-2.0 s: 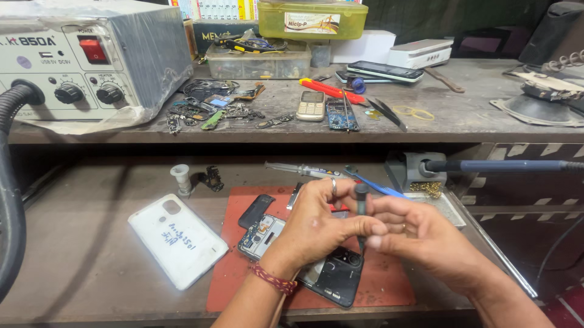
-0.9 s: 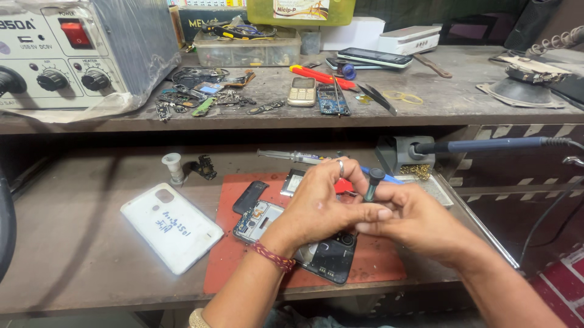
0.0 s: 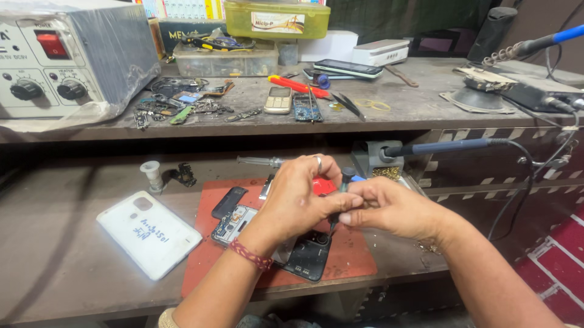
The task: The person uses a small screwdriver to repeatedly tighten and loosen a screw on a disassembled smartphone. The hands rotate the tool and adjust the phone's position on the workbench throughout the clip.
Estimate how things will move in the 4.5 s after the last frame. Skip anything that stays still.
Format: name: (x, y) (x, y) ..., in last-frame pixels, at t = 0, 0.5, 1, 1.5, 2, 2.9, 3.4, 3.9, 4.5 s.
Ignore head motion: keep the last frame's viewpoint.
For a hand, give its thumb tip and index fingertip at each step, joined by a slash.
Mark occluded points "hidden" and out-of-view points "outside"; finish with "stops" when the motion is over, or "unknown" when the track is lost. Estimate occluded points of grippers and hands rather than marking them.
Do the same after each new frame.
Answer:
left hand: (358, 201)/(331, 185) (347, 184)/(358, 182) (355, 203)/(324, 183) (342, 185)/(345, 187) (355, 193)/(330, 178) (356, 199)/(330, 182) (346, 188)/(366, 158) (356, 197)/(362, 167) (341, 180)/(356, 154)
right hand: (344, 221)/(337, 219) (340, 210)/(325, 197) (333, 218)/(352, 214) (339, 213)/(323, 202) (333, 221)/(331, 215) (331, 221)/(352, 219) (340, 215)/(332, 207) (339, 226)/(337, 222) (334, 212)/(322, 172)

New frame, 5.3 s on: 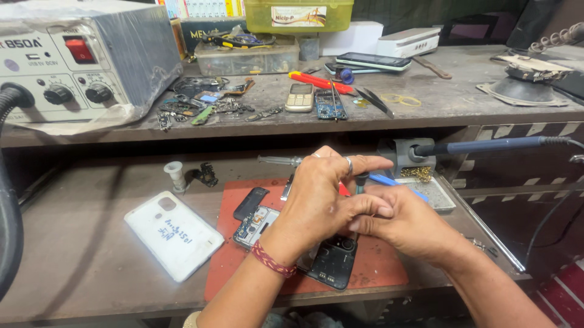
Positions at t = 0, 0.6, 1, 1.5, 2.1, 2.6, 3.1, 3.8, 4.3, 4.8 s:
left hand: (387, 210)/(385, 163) (362, 196)/(364, 196) (382, 200)/(350, 187) (376, 199)/(387, 185) (374, 220)/(357, 204) (382, 200)/(373, 183) (366, 203)/(363, 208) (388, 213)/(356, 188) (372, 211)/(359, 202) (387, 213)/(336, 198)
right hand: (352, 226)/(354, 224) (360, 217)/(343, 217) (365, 221)/(364, 217) (359, 222)/(341, 190) (363, 218)/(347, 225) (352, 220)/(344, 215) (360, 214)/(344, 214) (356, 223)/(344, 209) (364, 215)/(355, 220) (344, 230)/(339, 217)

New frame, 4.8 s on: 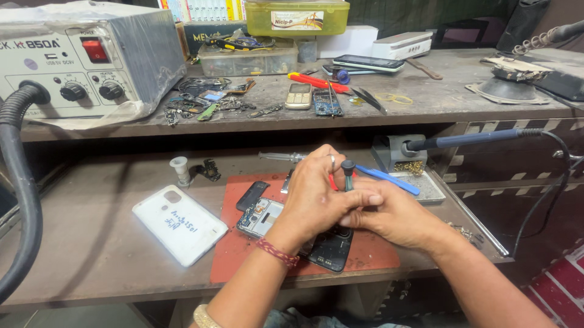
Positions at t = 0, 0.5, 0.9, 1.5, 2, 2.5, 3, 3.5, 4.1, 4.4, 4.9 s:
small black precision screwdriver: (349, 190) (362, 196) (349, 190) (368, 196) (361, 196) (358, 193) (366, 196) (362, 192) stops
left hand: (379, 201)/(331, 188) (358, 189)/(373, 187) (358, 199)/(336, 183) (364, 186)/(377, 174) (371, 190)/(372, 188) (379, 208)/(347, 184) (364, 184)/(377, 179) (374, 195)/(356, 176) (365, 176)/(378, 166) (367, 185)/(389, 158) (377, 193)/(375, 160)
right hand: (339, 219)/(334, 207) (353, 215)/(342, 202) (352, 215)/(339, 207) (360, 217)/(350, 213) (359, 219)/(344, 203) (353, 223)/(370, 216) (361, 220)/(348, 219) (355, 214)/(351, 210) (358, 215)/(348, 209) (359, 214)/(345, 202) (353, 217)/(348, 209)

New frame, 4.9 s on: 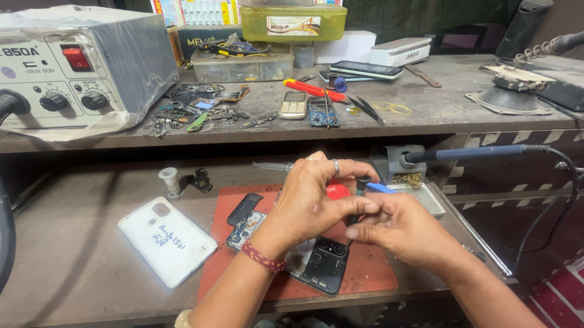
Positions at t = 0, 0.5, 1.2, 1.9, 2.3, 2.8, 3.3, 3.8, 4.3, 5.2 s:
left hand: (373, 209)/(372, 175) (362, 209)/(381, 168) (380, 210)/(363, 175) (364, 200)/(388, 184) (368, 209)/(357, 185) (377, 212)/(371, 185) (357, 201)/(373, 179) (365, 207)/(363, 174) (356, 202)/(372, 169) (358, 199)/(375, 169)
right hand: (350, 232)/(344, 222) (358, 233)/(346, 217) (349, 230)/(343, 228) (360, 227)/(349, 223) (355, 231)/(349, 228) (353, 232)/(356, 232) (358, 224)/(348, 223) (344, 232)/(365, 224) (354, 222)/(336, 206) (357, 224)/(344, 218)

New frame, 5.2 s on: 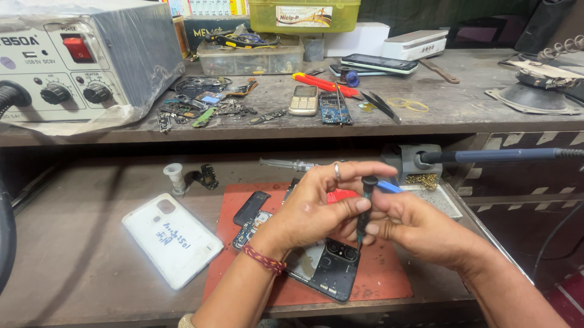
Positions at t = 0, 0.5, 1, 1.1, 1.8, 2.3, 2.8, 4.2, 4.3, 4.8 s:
small black precision screwdriver: (364, 210) (363, 211) (362, 211) (362, 213) (349, 212) (355, 217) (362, 212) (360, 215) (360, 212) (390, 197)
left hand: (371, 205)/(391, 172) (384, 225)/(379, 185) (374, 206)/(397, 169) (377, 213)/(387, 182) (382, 200)/(389, 155) (366, 209)/(387, 185) (386, 215)/(378, 181) (367, 192)/(372, 172) (368, 190)/(367, 173) (401, 203)/(407, 185)
right hand: (367, 228)/(354, 221) (358, 236)/(368, 236) (367, 226)/(353, 208) (365, 226)/(355, 217) (353, 228)/(344, 208) (359, 229)/(340, 220) (353, 230)/(368, 230) (356, 225)/(343, 211) (359, 224)/(349, 203) (367, 232)/(365, 233)

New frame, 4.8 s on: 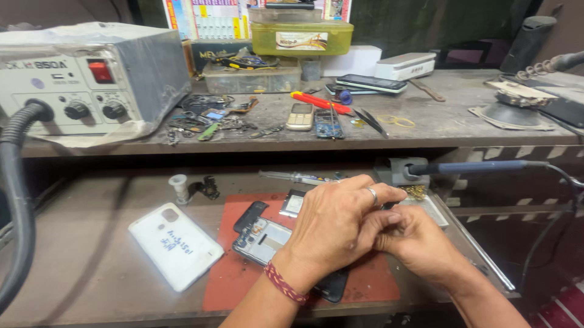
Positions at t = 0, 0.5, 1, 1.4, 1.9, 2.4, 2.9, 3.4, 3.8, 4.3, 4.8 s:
small black precision screwdriver: (385, 210) (365, 226) (364, 225) (363, 224) (365, 225) (365, 223) (360, 224) (363, 227) (364, 229) (362, 227) (358, 228)
left hand: (393, 213)/(398, 197) (361, 206)/(381, 191) (369, 210)/(378, 190) (370, 211)/(382, 190) (372, 215)/(377, 189) (372, 219)/(381, 191) (362, 214)/(368, 189) (368, 218)/(374, 193) (372, 221)/(381, 198) (368, 221)/(376, 196) (360, 218)/(364, 191)
right hand: (365, 243)/(363, 244) (363, 240)/(359, 225) (360, 240)/(353, 224) (362, 238)/(351, 224) (365, 233)/(352, 197) (363, 236)/(353, 213) (354, 238)/(350, 220) (372, 230)/(357, 197) (365, 231)/(352, 223) (359, 239)/(356, 199) (364, 228)/(353, 190)

